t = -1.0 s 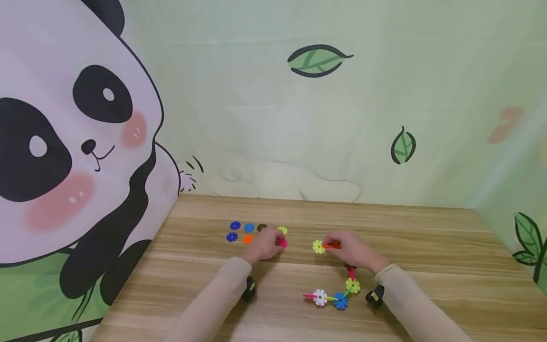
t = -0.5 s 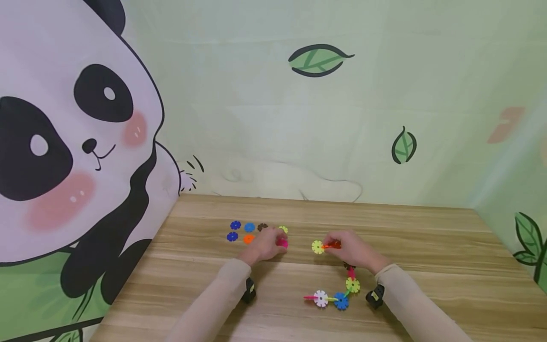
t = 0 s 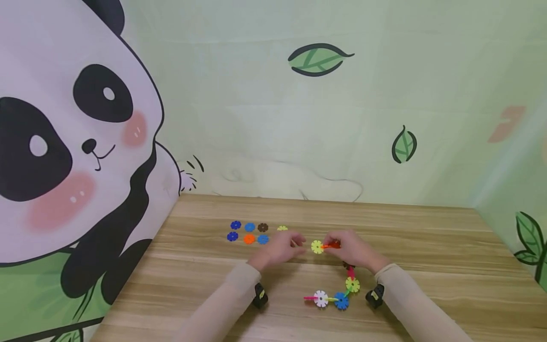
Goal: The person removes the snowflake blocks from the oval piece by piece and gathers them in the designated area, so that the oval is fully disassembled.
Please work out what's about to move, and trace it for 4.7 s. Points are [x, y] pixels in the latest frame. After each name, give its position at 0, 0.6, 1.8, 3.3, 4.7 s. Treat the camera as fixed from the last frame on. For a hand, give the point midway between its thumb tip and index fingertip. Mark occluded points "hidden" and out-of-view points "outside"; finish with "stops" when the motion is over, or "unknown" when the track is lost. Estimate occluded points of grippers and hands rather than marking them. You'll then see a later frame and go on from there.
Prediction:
yellow snowflake block: [317, 247] [314, 248] [305, 238] [297, 233] [295, 232]
left hand: [301, 240] [310, 243] [302, 232] [294, 230] [291, 227]

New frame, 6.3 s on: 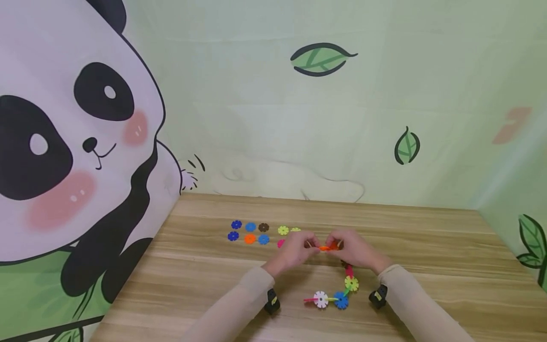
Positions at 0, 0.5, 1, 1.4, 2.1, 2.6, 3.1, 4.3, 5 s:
orange snowflake block: [322, 249] [320, 249] [318, 247] [317, 247] [312, 240] [289, 227] [292, 238] [297, 245] hidden
left hand: [313, 243] [311, 243] [314, 243] [314, 244] [310, 237] [291, 224] [292, 235] [294, 232] [304, 237]

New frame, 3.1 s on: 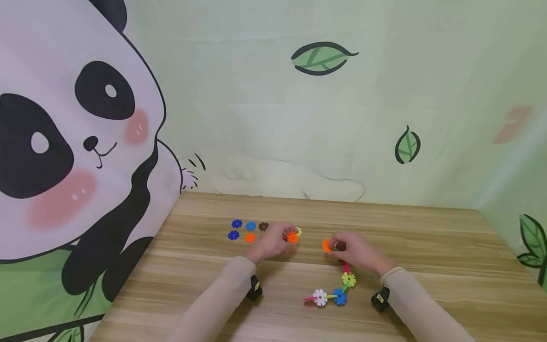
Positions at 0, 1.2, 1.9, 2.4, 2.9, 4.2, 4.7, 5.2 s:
orange snowflake block: [327, 246] [327, 245] [325, 245] [322, 246] [319, 247] [317, 245] [313, 244] [291, 237]
chain of multicolored snowflake blocks: [343, 289] [342, 289] [343, 288] [342, 287] [344, 284] [345, 281] stops
left hand: [292, 235] [294, 232] [304, 236] [312, 236] [311, 239] [312, 240] [308, 239] [291, 230]

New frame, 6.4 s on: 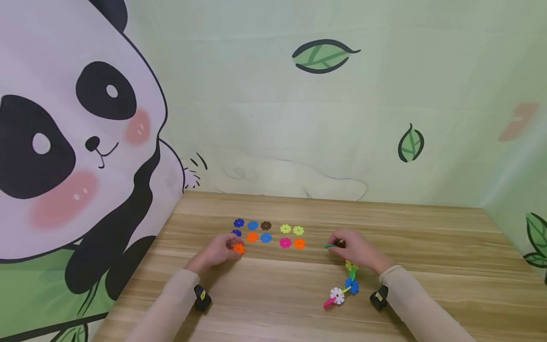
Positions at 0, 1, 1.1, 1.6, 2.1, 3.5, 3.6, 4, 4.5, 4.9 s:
green snowflake block: [329, 245] [329, 247] [330, 247] [329, 247] [326, 249] [321, 246] [320, 245] stops
brown snowflake block: [339, 243] [340, 244] [340, 244] [339, 244] [338, 245] [330, 246] [329, 245] [325, 244] stops
left hand: [242, 244] [237, 243] [237, 243] [265, 238] [308, 244] [311, 242] [310, 241] [309, 244] [314, 242] [313, 241]

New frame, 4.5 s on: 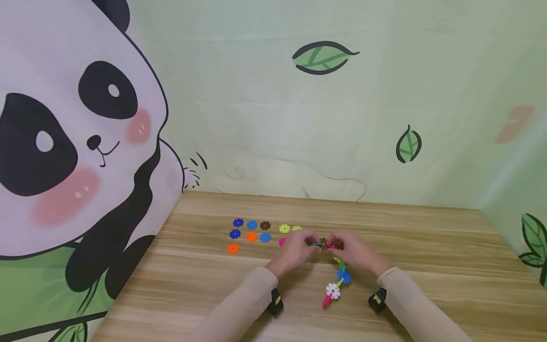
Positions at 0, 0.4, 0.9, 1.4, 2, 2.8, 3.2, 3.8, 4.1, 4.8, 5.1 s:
green snowflake block: [317, 244] [316, 243] [315, 242] [311, 242] [292, 242] [263, 253] [256, 253] [252, 251] stops
left hand: [313, 241] [312, 240] [311, 240] [309, 239] [292, 236] [263, 249] [257, 249] [252, 247] [253, 245] [285, 237] [301, 237]

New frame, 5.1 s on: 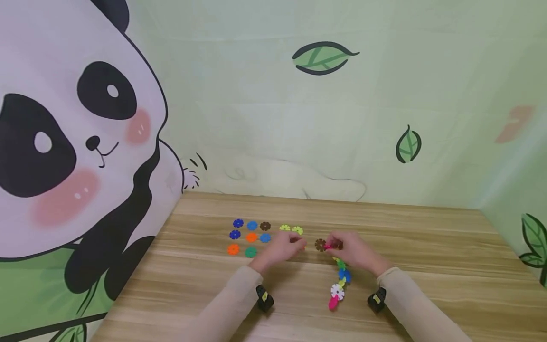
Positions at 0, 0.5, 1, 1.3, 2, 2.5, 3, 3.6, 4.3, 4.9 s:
brown snowflake block: [320, 244] [319, 247] [316, 245] [314, 245] [312, 245] [310, 245] [302, 244] [278, 243] [266, 255] [266, 250]
left hand: [301, 238] [310, 240] [308, 238] [309, 241] [308, 242] [305, 240] [299, 239] [282, 239] [269, 253] [268, 247]

